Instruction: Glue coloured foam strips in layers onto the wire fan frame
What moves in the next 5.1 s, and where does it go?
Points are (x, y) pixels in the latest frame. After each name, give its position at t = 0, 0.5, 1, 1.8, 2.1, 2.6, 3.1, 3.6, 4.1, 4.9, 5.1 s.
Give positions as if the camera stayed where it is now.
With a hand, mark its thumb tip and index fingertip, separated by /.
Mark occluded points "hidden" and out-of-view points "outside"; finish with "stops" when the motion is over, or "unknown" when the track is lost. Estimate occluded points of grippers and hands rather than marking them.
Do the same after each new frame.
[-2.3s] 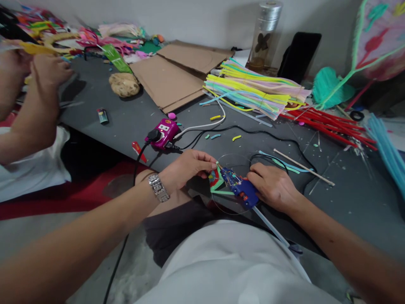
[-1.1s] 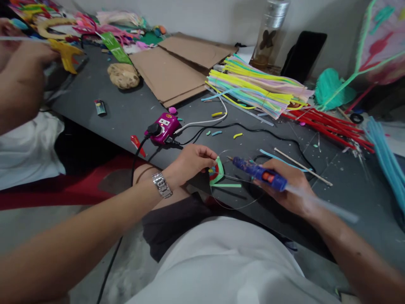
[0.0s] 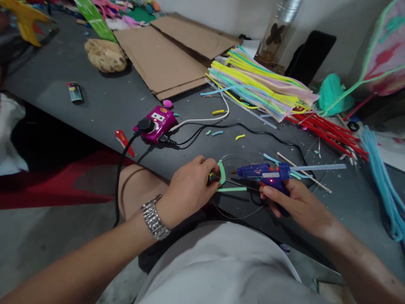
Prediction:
blue hot glue gun: (266, 174) (267, 178) (266, 181) (266, 179) (266, 179) (266, 179) (270, 180) (303, 173) (315, 175) (256, 181) (248, 183)
left hand: (214, 181)/(217, 176) (218, 181)/(219, 176) (222, 181)/(220, 176) (223, 183)/(221, 177) (224, 183)/(221, 176) (225, 184)/(220, 177) (228, 185)/(221, 176) (233, 179)/(222, 175) (214, 172)/(216, 156) (213, 180)/(212, 183) (211, 179)/(211, 183)
right hand: (261, 186)/(263, 197) (263, 191)/(264, 202) (259, 196)/(269, 206) (261, 191)/(271, 208) (260, 191)/(272, 209) (262, 192)/(271, 208) (265, 194)/(272, 205) (295, 186)/(283, 194) (307, 188)/(292, 194) (250, 193)/(254, 208) (244, 196)/(251, 209)

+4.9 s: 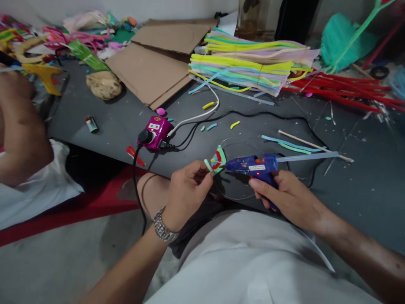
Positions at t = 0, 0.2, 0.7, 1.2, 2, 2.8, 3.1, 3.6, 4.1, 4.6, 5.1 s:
wire fan frame with coloured strips: (242, 167) (240, 167) (239, 165) (236, 167) (235, 167) (235, 167) (235, 167) (235, 167) (235, 167) (235, 167) (233, 170)
blue hot glue gun: (254, 166) (247, 170) (245, 172) (245, 172) (246, 173) (246, 173) (246, 173) (245, 174) (246, 175) (245, 178) (396, 165)
left hand: (213, 173)/(213, 177) (210, 173)/(211, 177) (205, 177)/(206, 180) (201, 181)/(205, 185) (201, 183)/(204, 187) (200, 183)/(203, 188) (200, 183)/(203, 188) (200, 183)/(203, 187) (200, 183)/(202, 188) (200, 183)/(202, 188) (205, 178)/(211, 176)
right hand: (248, 180)/(258, 193) (243, 183)/(255, 195) (240, 184)/(252, 197) (238, 185)/(250, 196) (237, 185)/(241, 190) (237, 185)/(240, 187) (237, 185)/(243, 191) (237, 186)/(249, 198) (236, 185)/(244, 194) (237, 190)/(242, 195) (371, 182)/(371, 182)

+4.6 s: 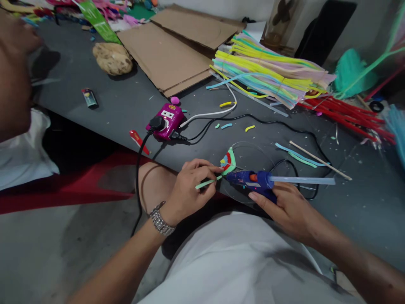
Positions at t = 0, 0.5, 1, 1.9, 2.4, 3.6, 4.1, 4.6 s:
blue hot glue gun: (253, 182) (393, 188) (382, 201) stops
thin wooden stick: (320, 160) (320, 160) (320, 160) (298, 111) (246, 114) (244, 115) (247, 115) (241, 123)
left hand: (211, 181)/(213, 186) (218, 177)/(225, 176) (221, 174)/(223, 175) (222, 164)/(236, 158) (224, 164)/(235, 161) stops
right hand: (250, 192)/(251, 198) (374, 199)/(370, 199) outside (274, 137)/(279, 137) (235, 135)/(242, 134) (235, 139)/(239, 140) (237, 139)/(238, 141) (235, 143)/(236, 145)

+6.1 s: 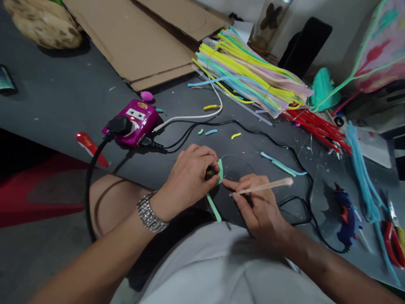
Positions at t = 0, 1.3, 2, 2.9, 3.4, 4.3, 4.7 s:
thin wooden stick: (261, 187) (260, 172) (295, 184) (256, 208) (258, 208) (252, 202) (312, 164)
left hand: (216, 174)/(217, 174) (215, 182)/(214, 190) (214, 184)/(215, 187) (213, 178)/(216, 181) (215, 179)/(215, 181) (216, 179)/(214, 180) (214, 181)/(217, 176)
right hand: (237, 194)/(228, 188) (239, 191)/(233, 192) (251, 196)/(250, 196) (221, 195)/(213, 197) (222, 196)/(212, 196) (217, 192)/(208, 192) (256, 175)/(257, 176)

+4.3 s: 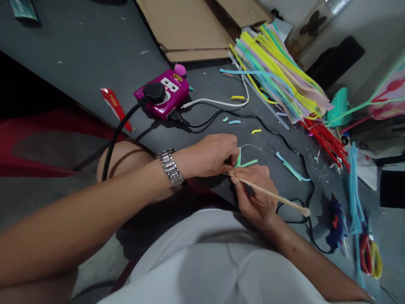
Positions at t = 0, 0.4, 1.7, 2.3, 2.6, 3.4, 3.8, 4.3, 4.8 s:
wire fan frame with coloured strips: (249, 173) (252, 176) (256, 185) (262, 191) (261, 191) (265, 191) (256, 193) (254, 197) (253, 195)
thin wooden stick: (270, 193) (324, 164) (268, 149) stops
left hand: (232, 168)/(232, 168) (231, 169)/(235, 165) (229, 195)/(224, 198) (229, 200)/(224, 204) (228, 199)/(223, 204) (236, 203)/(227, 205) (226, 203)/(221, 210) (234, 181)/(232, 185) (236, 184)/(228, 184)
right hand: (235, 179)/(229, 178) (280, 169)/(280, 171) (260, 187)/(254, 196) (249, 207)/(244, 215) (245, 218)/(239, 228) (249, 210)/(240, 213) (258, 191)/(249, 196) (258, 199)/(244, 206) (242, 199)/(236, 203)

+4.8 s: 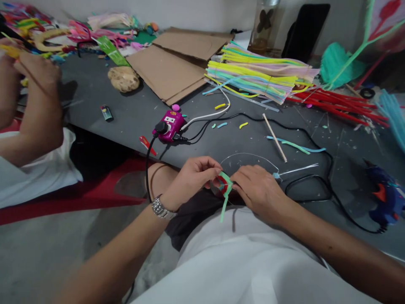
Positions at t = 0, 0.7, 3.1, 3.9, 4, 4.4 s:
wire fan frame with coloured strips: (245, 177) (245, 177) (262, 165) (251, 166) stops
red and yellow handled scissors: hidden hidden hidden (304, 207) (321, 216) (290, 210)
left hand: (223, 170)/(220, 172) (221, 175)/(219, 175) (265, 173)/(254, 172) unknown

